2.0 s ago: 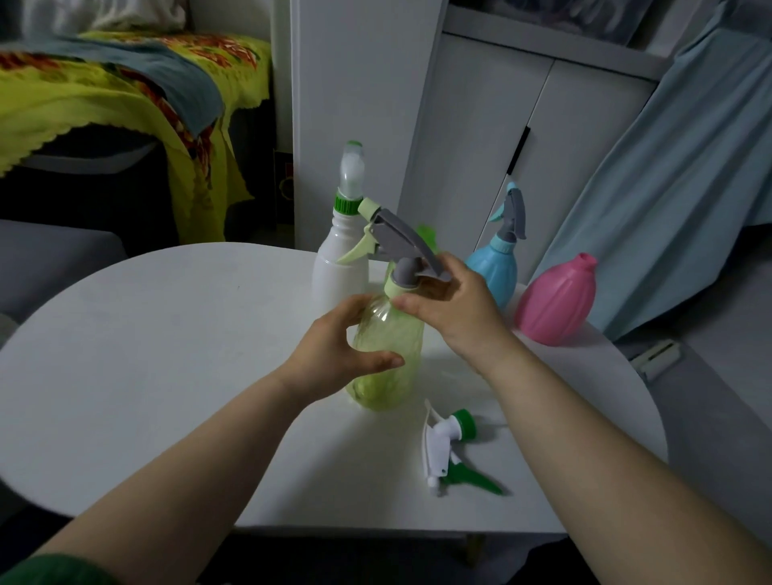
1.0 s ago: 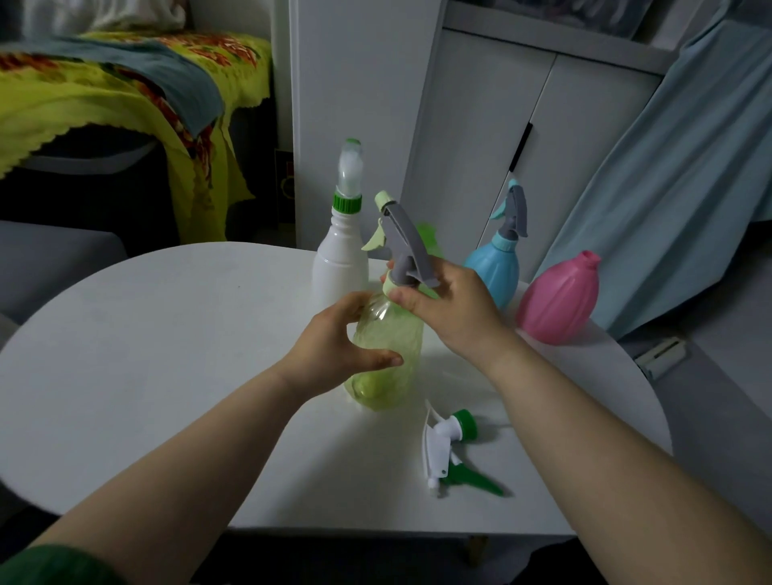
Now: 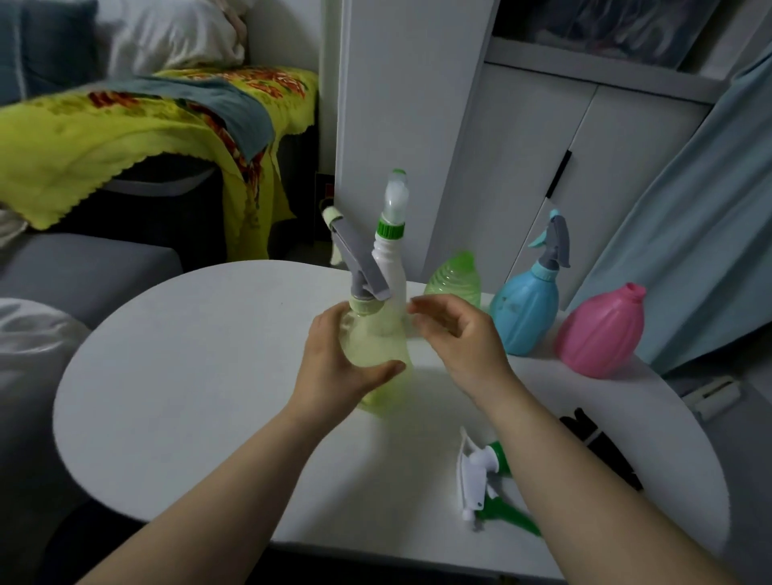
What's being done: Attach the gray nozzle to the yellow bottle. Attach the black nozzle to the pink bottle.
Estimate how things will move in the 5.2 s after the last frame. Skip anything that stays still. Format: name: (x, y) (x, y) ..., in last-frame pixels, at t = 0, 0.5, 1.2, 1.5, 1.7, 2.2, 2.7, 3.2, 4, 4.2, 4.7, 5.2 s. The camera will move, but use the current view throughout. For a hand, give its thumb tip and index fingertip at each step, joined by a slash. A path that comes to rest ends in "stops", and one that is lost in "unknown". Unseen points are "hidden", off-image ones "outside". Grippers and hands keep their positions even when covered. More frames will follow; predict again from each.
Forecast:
translucent yellow bottle: (374, 356) (291, 273) (298, 280) stops
gray spray nozzle: (357, 259) (296, 180) (303, 186) stops
black spray nozzle: (601, 446) (601, 446) (601, 446) (601, 446) (601, 446) (610, 456) (636, 444) (719, 415) outside outside outside outside
pink bottle: (601, 332) (601, 332) (601, 332) (601, 332) (601, 332) (601, 332) (601, 332) (601, 332) (613, 333) (611, 335) (599, 375) (555, 404)
left hand: (398, 363)/(354, 302) (305, 275)/(272, 225) (304, 338)/(286, 306) (390, 405)/(384, 378) (394, 417)/(389, 387) (390, 415)/(386, 392) (388, 416)/(387, 392) (384, 410)/(390, 390) (638, 335)/(599, 279) (639, 345)/(597, 278) (623, 389)/(593, 328) (578, 429)/(557, 357)
right hand: (407, 315)/(405, 304) (402, 392)/(396, 375) (421, 374)/(403, 361) (516, 378)/(505, 352) (589, 418)/(597, 392) (574, 456)/(580, 426) (604, 430)/(600, 417) (666, 392)/(670, 387) outside outside outside (767, 328)/outside

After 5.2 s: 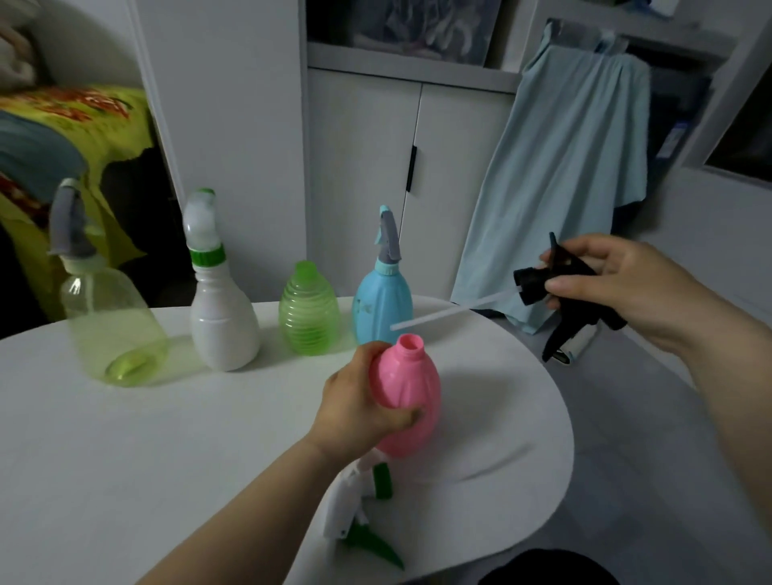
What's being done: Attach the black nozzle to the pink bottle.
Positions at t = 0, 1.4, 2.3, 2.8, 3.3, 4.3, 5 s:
black spray nozzle: (572, 293) (401, 322) (429, 322) (423, 319) (434, 324) (449, 321) (437, 321)
pink bottle: (407, 396) (399, 402) (428, 392) (420, 394) (418, 399) (417, 393) (416, 387)
left hand: (427, 415)/(398, 349) (418, 419)/(393, 349) (444, 393)/(414, 333) (452, 381)/(419, 334) (434, 400)/(422, 334) (421, 407)/(417, 341) (419, 401)/(417, 337)
right hand: (540, 284)/(538, 259) (407, 346)/(393, 328) (420, 340)/(428, 327) (410, 342)/(408, 322) (424, 350)/(397, 276) (402, 341)/(411, 324) (418, 336)/(409, 319)

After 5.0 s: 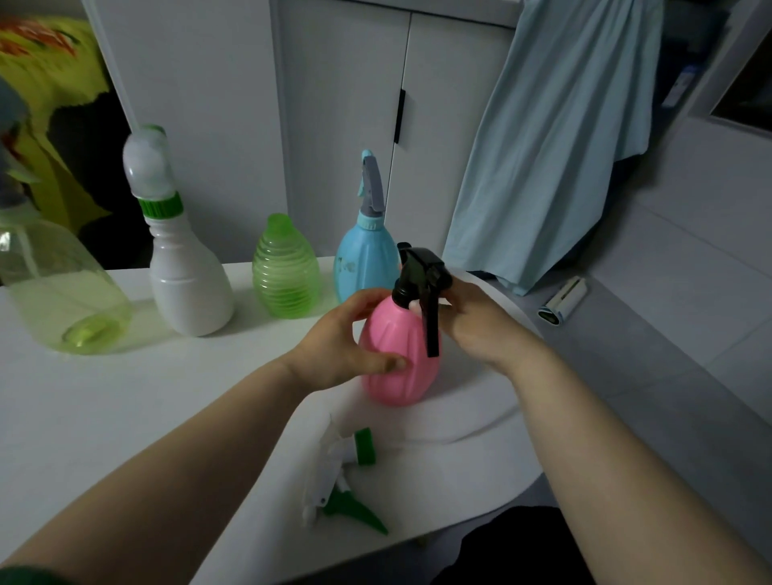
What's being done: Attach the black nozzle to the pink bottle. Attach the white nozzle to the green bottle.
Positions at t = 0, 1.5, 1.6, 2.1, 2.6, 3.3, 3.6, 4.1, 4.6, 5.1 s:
black spray nozzle: (422, 276) (417, 251) (434, 211) (456, 181) stops
pink bottle: (401, 351) (420, 337) (432, 306) (438, 264) (430, 266) (420, 265) stops
white spray nozzle with green trigger: (332, 470) (332, 470) (332, 470) (332, 470) (332, 470) (332, 470) (333, 463) (397, 292) (423, 241) (444, 217)
ribbed green bottle: (286, 269) (286, 269) (286, 269) (286, 269) (286, 269) (286, 269) (286, 269) (286, 269) (294, 270) (291, 309)
left hand: (404, 366)/(402, 297) (376, 363)/(359, 298) (342, 363)/(332, 317) (321, 378)/(320, 341) (319, 378)/(318, 342) (316, 369)/(315, 340) (287, 385)/(295, 358) (268, 330)/(256, 299) (299, 226)/(266, 209) (299, 273)/(273, 254)
right hand: (403, 295)/(392, 276) (411, 287)/(408, 263) (424, 252)/(437, 236) (440, 205)/(467, 207) (428, 213)/(454, 212) (382, 379)/(379, 356) (356, 452)/(343, 419) (395, 326)/(389, 302) (406, 273)/(401, 261) (418, 247)/(413, 237)

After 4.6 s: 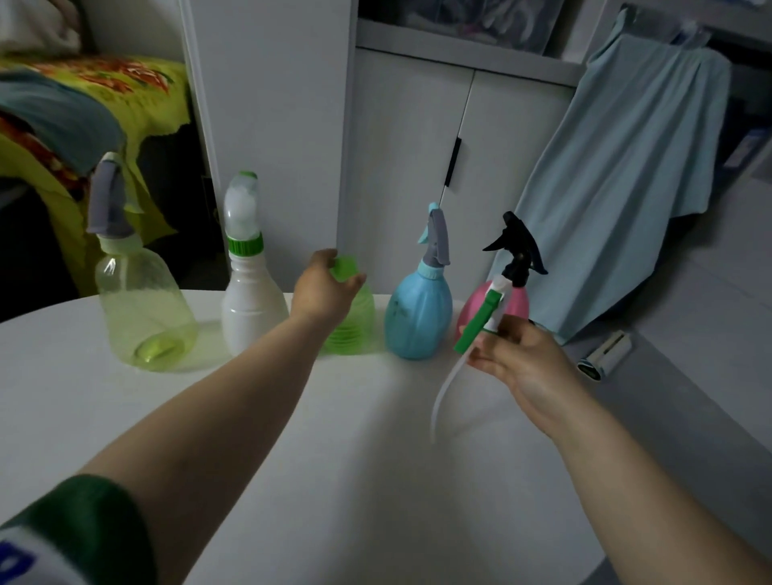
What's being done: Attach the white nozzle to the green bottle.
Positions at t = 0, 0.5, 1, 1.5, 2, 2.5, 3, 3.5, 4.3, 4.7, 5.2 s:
white spray nozzle with green trigger: (492, 304) (520, 286) (526, 167) (362, 263) (336, 306) (327, 317) (331, 309) (338, 306) (350, 308) (363, 313) (363, 313)
ribbed green bottle: (350, 311) (347, 352) (337, 401) (339, 402) (340, 401) (338, 402) (349, 396) (355, 393) (354, 393) (355, 396) (360, 396)
left hand: (361, 270)/(330, 250) (359, 319)/(335, 297) (343, 410)/(327, 348) (345, 413)/(320, 359) (346, 413)/(323, 356) (347, 410)/(325, 354) (357, 421)/(327, 345) (366, 429)/(334, 344) (360, 433)/(339, 348) (363, 431)/(334, 352) (370, 429)/(345, 353)
right hand: (468, 332)/(465, 320) (486, 309)/(483, 300) (472, 197)/(479, 196) (349, 292)/(359, 293) (348, 336)/(375, 322) (318, 365)/(316, 336) (309, 360)/(343, 333) (319, 354)/(354, 329) (351, 363)/(351, 325) (338, 369)/(342, 340) (344, 365)/(352, 337)

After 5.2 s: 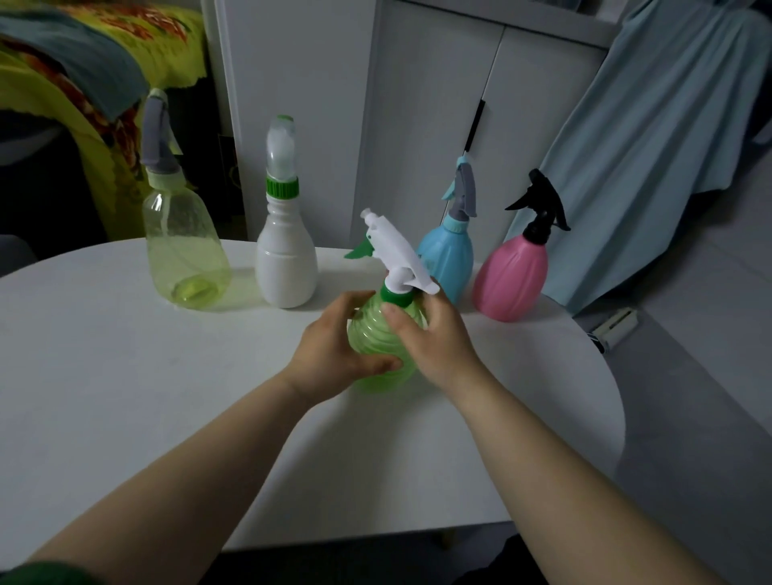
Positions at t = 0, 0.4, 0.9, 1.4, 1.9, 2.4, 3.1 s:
white spray nozzle with green trigger: (396, 256) (395, 256) (403, 256) (403, 258) (404, 260) (407, 257) (388, 194)
ribbed green bottle: (384, 340) (384, 341) (385, 340) (386, 341) (387, 344) (390, 341) (371, 268)
left hand: (397, 364)/(375, 296) (402, 367)/(375, 298) (394, 363)/(377, 298) (396, 362)/(376, 302) (387, 372)/(390, 294) (405, 373)/(387, 291) (317, 358)/(305, 321)
right hand: (377, 303)/(385, 278) (370, 296)/(399, 258) (382, 299)/(395, 260) (385, 301)/(381, 272) (386, 310)/(376, 279) (382, 298)/(385, 272) (371, 226)/(374, 210)

